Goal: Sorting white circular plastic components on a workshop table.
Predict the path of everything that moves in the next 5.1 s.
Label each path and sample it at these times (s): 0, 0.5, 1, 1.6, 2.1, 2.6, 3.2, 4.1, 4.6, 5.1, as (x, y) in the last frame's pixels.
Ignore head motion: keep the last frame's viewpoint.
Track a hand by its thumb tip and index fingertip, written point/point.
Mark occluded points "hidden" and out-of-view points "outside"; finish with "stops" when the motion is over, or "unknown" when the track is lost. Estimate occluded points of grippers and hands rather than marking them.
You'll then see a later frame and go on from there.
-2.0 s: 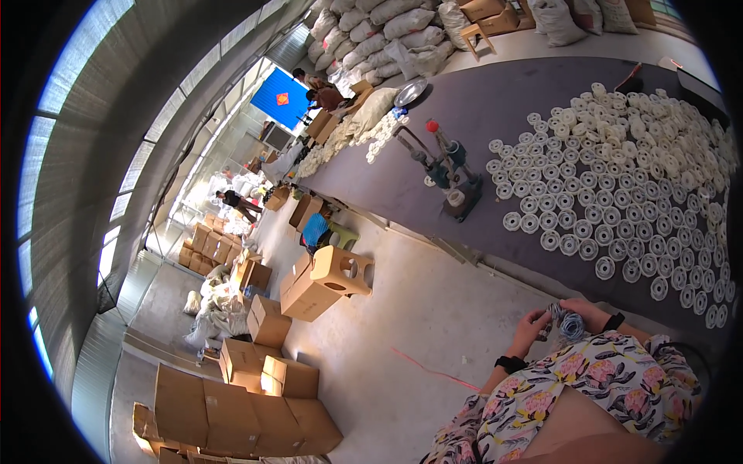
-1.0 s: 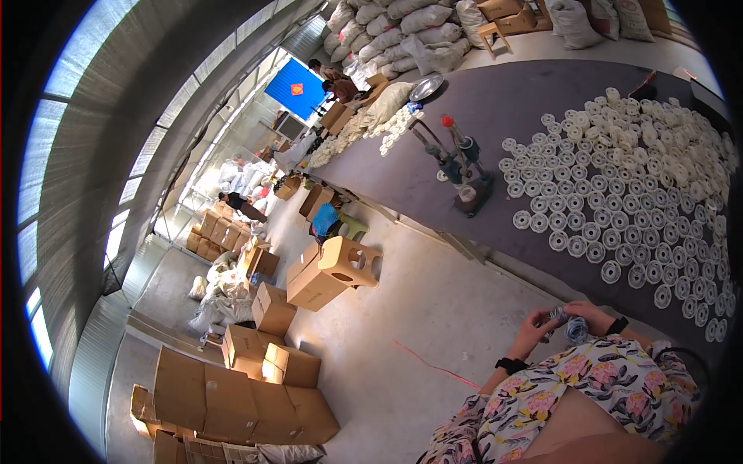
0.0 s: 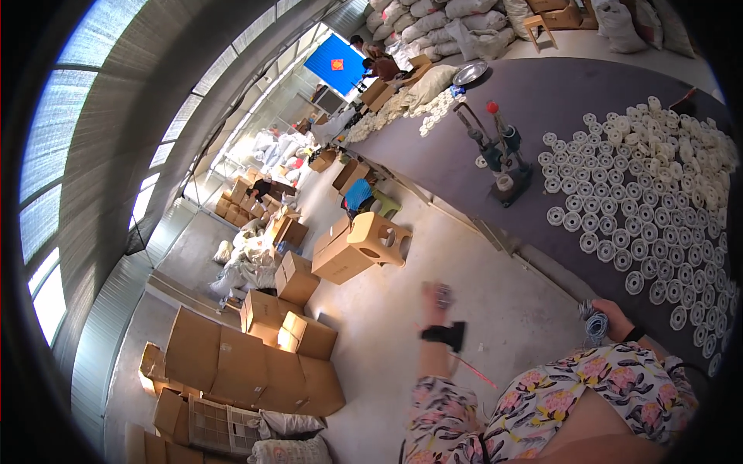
small bunch of metal rings: (442, 297) (283, 283) (414, 304) (573, 308) (567, 319) stops
left hand: (425, 288)/(436, 282) (271, 273)/(275, 275) (510, 298)/(509, 290) (580, 311)/(580, 293) (573, 310)/(573, 302) (568, 300)/(572, 309) (572, 307)/(575, 302) (563, 304)/(569, 312) (571, 313)/(573, 300) (572, 313)/(571, 303)

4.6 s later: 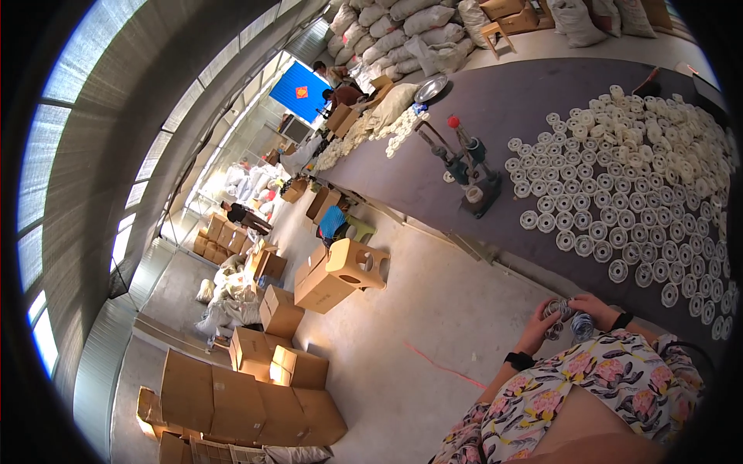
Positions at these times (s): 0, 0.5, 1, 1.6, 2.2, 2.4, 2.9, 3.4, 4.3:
left hand: (556, 314)/(556, 300) (557, 313)/(555, 303) (554, 311)/(555, 300) (554, 306)/(558, 300) (559, 307)/(560, 303) (550, 304)/(552, 300) (554, 332)/(558, 309) (550, 312)/(557, 306) (558, 329)/(559, 315)

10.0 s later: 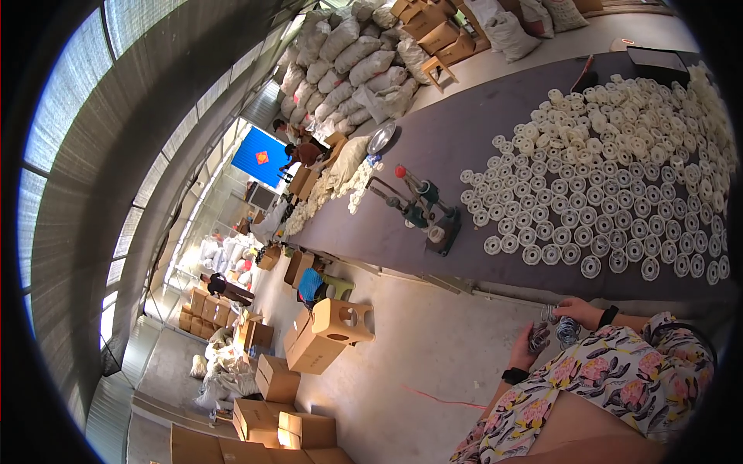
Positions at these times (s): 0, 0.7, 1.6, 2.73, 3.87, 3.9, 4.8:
large stack of bluish metal rings: (568, 331) (570, 333) (570, 335) (647, 289) (666, 281) (666, 282) (657, 254)
small bunch of metal rings: (539, 338) (546, 338) (550, 340) (619, 280) (645, 274) (644, 274) (591, 246)
left hand: (529, 324)/(540, 323) (548, 327)/(546, 315) (547, 322)/(554, 322) (628, 279)/(625, 271) (650, 271)/(645, 268) (651, 271)/(646, 268) (585, 227)/(591, 230)
right hand: (556, 311)/(554, 313) (555, 315)/(554, 325) (558, 319)/(560, 313) (640, 264)/(635, 274) (659, 260)/(653, 265) (660, 259)/(654, 266) (655, 249)/(654, 233)

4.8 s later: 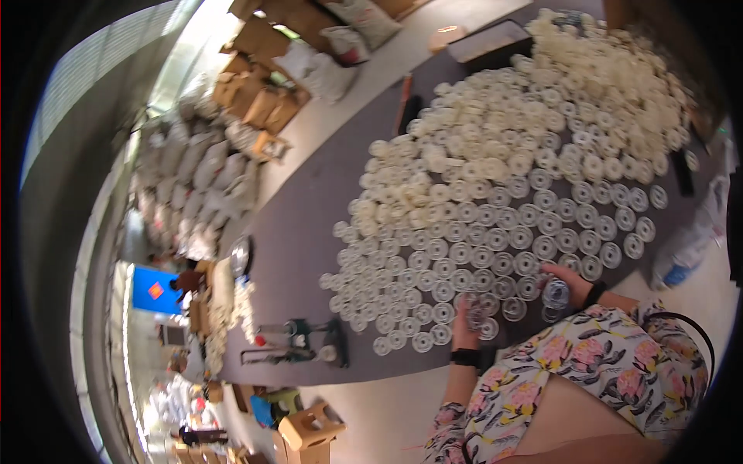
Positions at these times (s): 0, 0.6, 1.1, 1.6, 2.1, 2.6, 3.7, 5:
large stack of bluish metal rings: (555, 297) (578, 301) (570, 297) (571, 293) (574, 294) (574, 294) (573, 282) (572, 290)
small bunch of metal rings: (476, 313) (434, 237) hidden hidden hidden hidden (560, 246) hidden
left hand: (462, 300)/(470, 295) (442, 233)/(435, 230) (467, 226)/(458, 212) (449, 188)/(446, 196) (472, 200)/(462, 195) (462, 202)/(459, 202) (564, 254)/(570, 239) (530, 172)/(527, 158)
right hand: (550, 294)/(544, 275) (582, 266)/(575, 271) (578, 268)/(570, 272) (584, 264)/(574, 270) (588, 263)/(581, 271) (581, 259)/(572, 268) (579, 246)/(568, 253) (580, 258)/(570, 265)

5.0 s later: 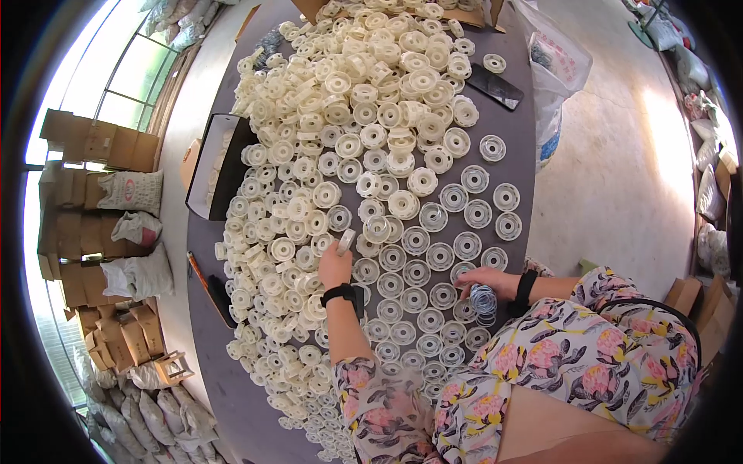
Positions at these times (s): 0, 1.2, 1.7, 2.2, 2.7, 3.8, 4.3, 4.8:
small bunch of metal rings: hidden (353, 267) (336, 258) (329, 254) (356, 256) hidden hidden (369, 261)
left hand: (349, 254)/(335, 243) (348, 249)/(343, 246) (328, 242)/(323, 242) (340, 247)/(329, 243) (346, 241)/(347, 242) (370, 259)/(363, 234) (369, 255)/(361, 245) (377, 265)/(369, 256)

